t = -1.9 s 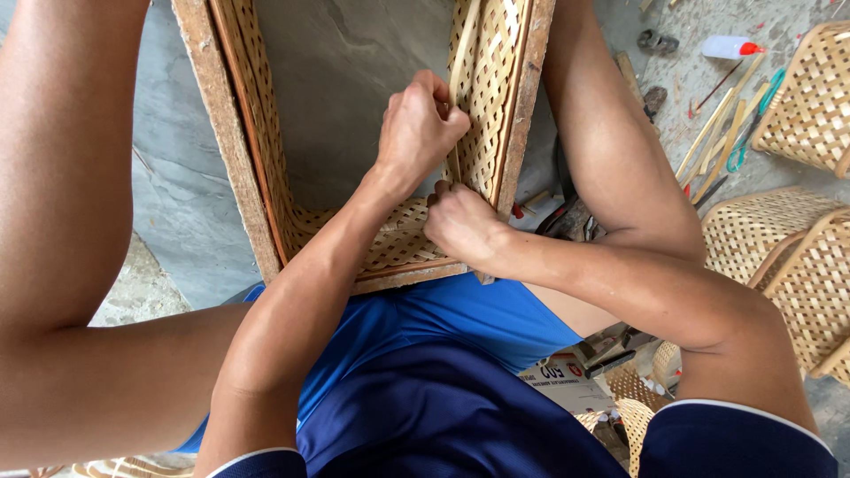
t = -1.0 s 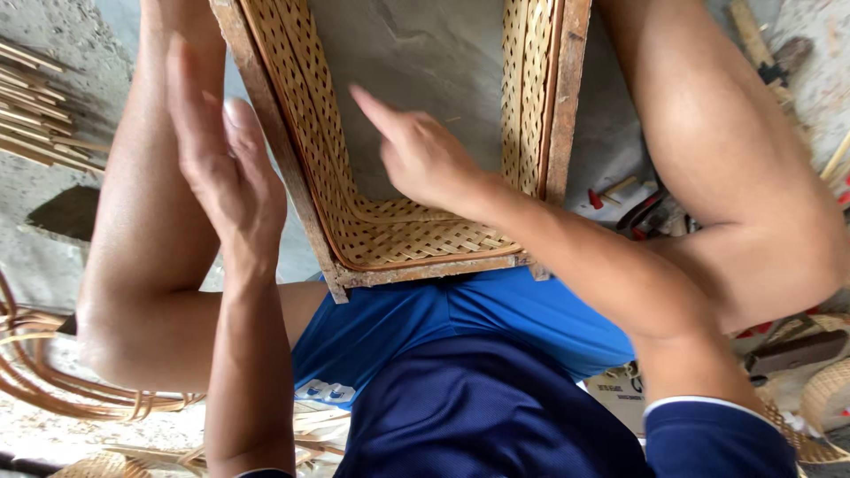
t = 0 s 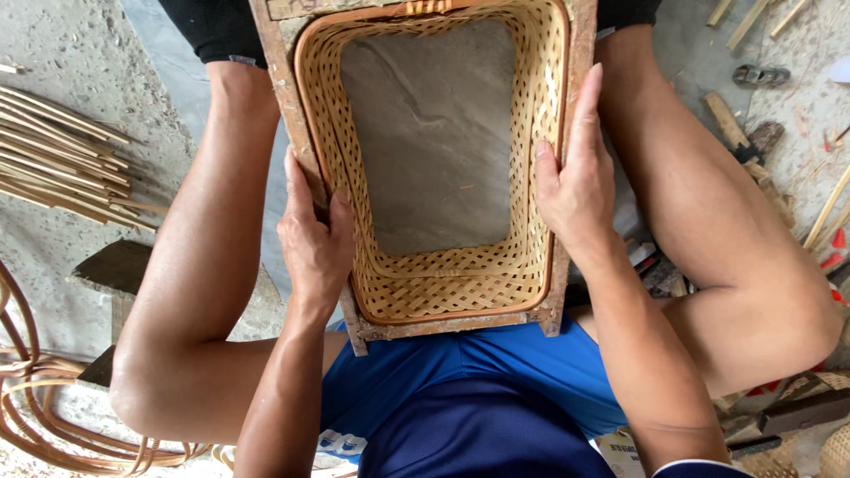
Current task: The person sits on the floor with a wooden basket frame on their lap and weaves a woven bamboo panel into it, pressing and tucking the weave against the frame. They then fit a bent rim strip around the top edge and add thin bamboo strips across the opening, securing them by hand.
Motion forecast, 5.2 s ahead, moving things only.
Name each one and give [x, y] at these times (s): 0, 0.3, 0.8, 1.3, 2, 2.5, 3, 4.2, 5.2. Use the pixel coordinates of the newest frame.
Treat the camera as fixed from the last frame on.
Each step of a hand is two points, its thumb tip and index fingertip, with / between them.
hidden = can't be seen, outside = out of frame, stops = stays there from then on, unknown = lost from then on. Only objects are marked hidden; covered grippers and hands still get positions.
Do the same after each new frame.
wooden frame with woven basket: [432, 153] [422, 153] [429, 178] [437, 197] [447, 217] [448, 214] [451, 219] [447, 202] [433, 168]
left hand: [337, 194]/[284, 145] [337, 197]/[284, 153] [333, 221]/[281, 173] [337, 228]/[291, 192] [475, 339]/[481, 303] [485, 343]/[493, 293] [512, 333]/[519, 296] [434, 321]/[445, 295] [342, 242]/[301, 192]
right hand: [537, 139]/[603, 70] [544, 142]/[610, 73] [568, 147]/[632, 74] [561, 170]/[618, 109] [543, 334]/[525, 289] [553, 310]/[549, 241] [561, 324]/[572, 298] [462, 363]/[459, 304] [366, 280]/[366, 259]

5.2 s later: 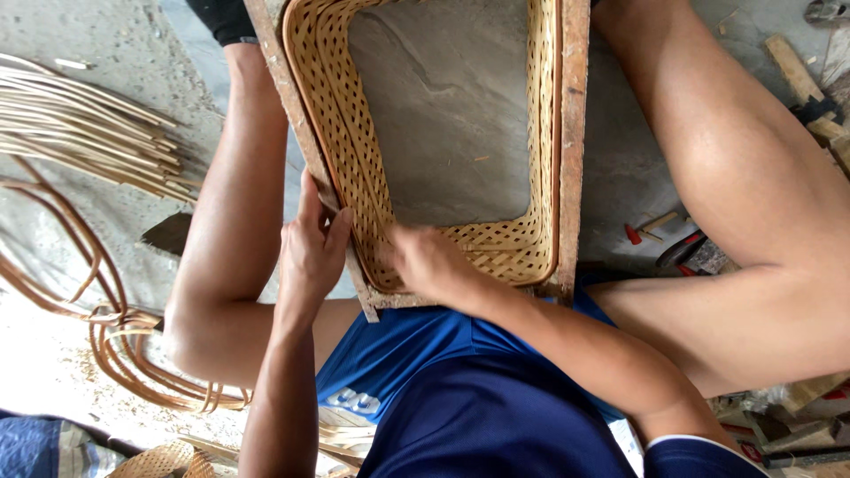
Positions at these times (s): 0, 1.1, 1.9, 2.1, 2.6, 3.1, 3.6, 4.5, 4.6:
wooden frame with woven basket: [438, 133] [426, 116] [425, 117] [422, 114] [437, 111] [449, 116] [441, 126] [484, 83] [473, 36]
left hand: [347, 211]/[306, 162] [340, 143]/[296, 131] [341, 140]/[326, 171] [334, 149]/[324, 178] [341, 138]/[300, 111] [354, 132]/[273, 100] outside outside outside
right hand: [374, 249]/[379, 229] [342, 152]/[348, 157] [343, 157]/[346, 161] [362, 172]/[343, 154] [474, 135]/[486, 103] [561, 94]/[630, 5] [557, 89]/outside [565, 32]/outside [569, 11]/outside

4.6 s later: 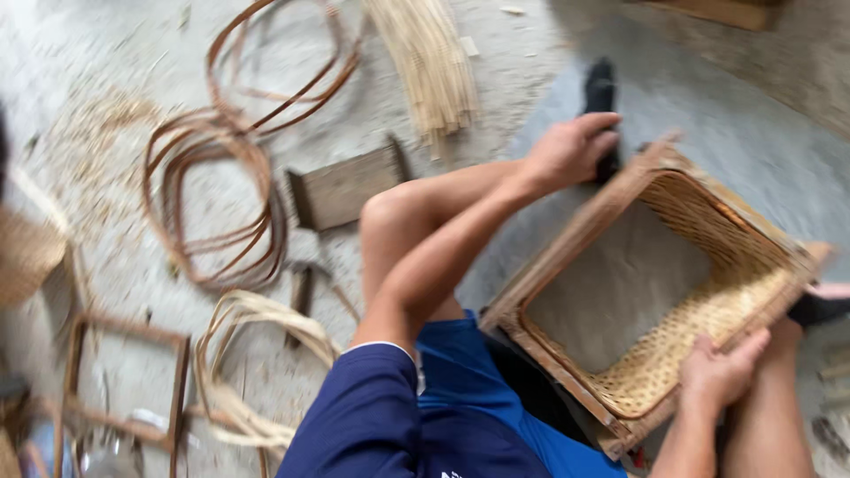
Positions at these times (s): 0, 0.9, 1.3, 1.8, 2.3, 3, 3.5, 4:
wooden frame with woven basket: [651, 292] [643, 285] [649, 283] [626, 330] stops
pale bamboo rim hoop: hidden [268, 356] [259, 187] [724, 262] [696, 260] [625, 292] [613, 322] [615, 337]
left hand: [614, 131]/[620, 112] [341, 369]/[337, 374] [347, 302]/[344, 300] [567, 346]/[588, 348] [561, 366]/[592, 367] [523, 385]/[548, 383] [526, 393]/[549, 393] [546, 393]/[545, 389]
right hand: [703, 335]/[771, 332] [722, 321]/[777, 302] [714, 304]/[786, 288] [706, 410]/[714, 384] [676, 417]/[682, 394] [761, 457]/[799, 441] outside outside

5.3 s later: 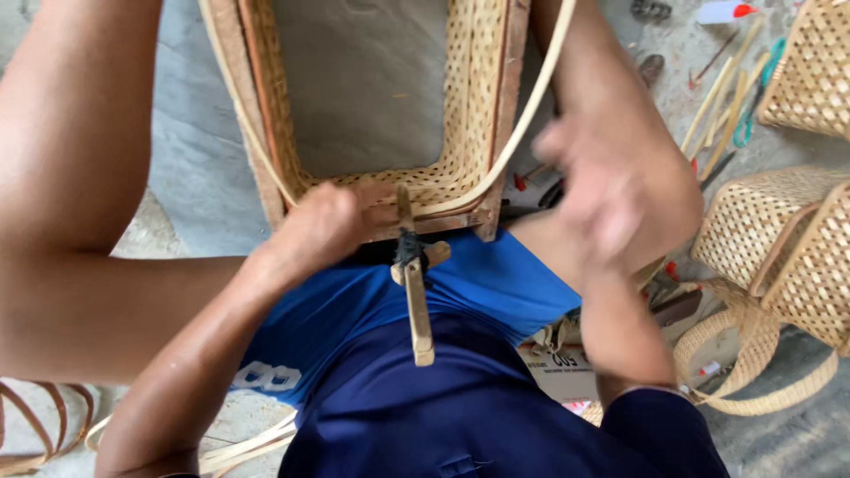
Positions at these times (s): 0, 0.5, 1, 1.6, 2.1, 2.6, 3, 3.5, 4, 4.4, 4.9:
wooden frame with woven basket: [372, 86] [372, 86] [372, 86] [361, 48] [364, 55] [387, 100] stops
pale bamboo rim hoop: [385, 73] [297, 109] [286, 70] [338, 47] [349, 40] [350, 26] [379, 148] [367, 99] [388, 87] [384, 86] [385, 81]
left hand: [394, 219]/[397, 195] [441, 242]/[468, 198] [449, 211]/[450, 195] outside outside outside outside [210, 91]/[198, 127] [307, 104]/[292, 136] [311, 112]/[291, 136] [319, 109]/[297, 130]

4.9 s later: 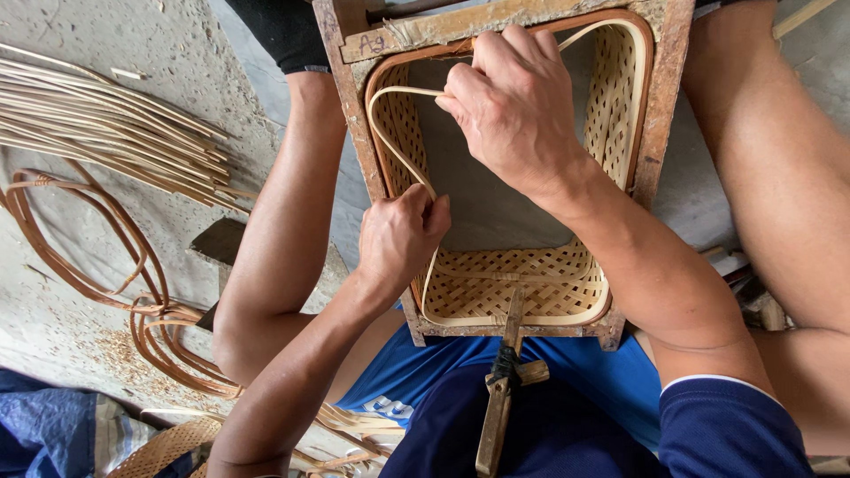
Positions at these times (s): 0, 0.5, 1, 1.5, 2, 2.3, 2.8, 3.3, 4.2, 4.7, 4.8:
wooden frame with woven basket: [505, 173] [505, 173] [505, 173] [505, 173] [505, 173] [505, 173] [505, 173] [505, 173] [500, 173] [507, 176] [501, 144]
pale bamboo rim hoop: [507, 175] [514, 170] [525, 160] [545, 181] [522, 157] [519, 164] [506, 167] [496, 178] [506, 186] [507, 196] [507, 184]
left hand: [445, 197]/[426, 215] [447, 187]/[430, 210] [459, 175]/[437, 193] [465, 162]/[450, 178] [454, 189]/[432, 174] [457, 176]/[430, 133] [453, 180]/[431, 138] [453, 172]/[419, 129] [441, 182]/[335, 155] [445, 174]/[351, 155] [530, 191]/[486, 157]
right hand: [442, 100]/[474, 104] [441, 86]/[468, 91] [467, 204]/[473, 196] [461, 320]/[469, 304] [463, 191]/[461, 177] [383, 36]/[379, 38] [378, 41]/[376, 36] [381, 34]/[380, 32] [589, 286]/[648, 257] [592, 284]/[637, 253] [601, 281]/[627, 244]

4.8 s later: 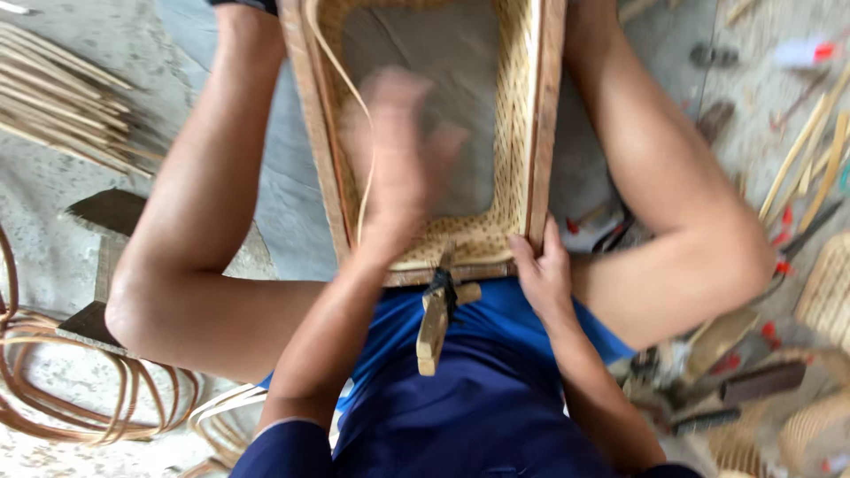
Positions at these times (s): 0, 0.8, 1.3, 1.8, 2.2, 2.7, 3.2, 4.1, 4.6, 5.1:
wooden frame with woven basket: [425, 119] [427, 115] [438, 113] [416, 131] [409, 127] [428, 115] [435, 118] [450, 135] [444, 115] [420, 120]
pale bamboo rim hoop: [438, 117] [439, 123] [437, 122] [416, 131] [409, 127] [428, 115] [435, 115] [448, 137] [441, 116] [423, 121]
wooden clamp with black rubber binding: [438, 299] [438, 299] [438, 299] [438, 299] [438, 299] [434, 307] [714, 84] [703, 108] stops
left hand: [456, 131]/[422, 81] [536, 148]/[521, 142] [520, 142]/[509, 133] [371, 142]/[281, 77] [362, 139]/[301, 95] [361, 102]/[294, 76] [367, 94]/[295, 69] [364, 108]/[300, 75] [360, 111]/[300, 75] [355, 114]/[295, 80]
right hand: [514, 235]/[530, 206] outside outside [707, 89]/[747, 36] [710, 132]/[713, 107] [438, 362]/[425, 302] [699, 89]/[740, 50] [429, 266]/[433, 258] [420, 254]/[413, 217] [432, 274]/[433, 257]

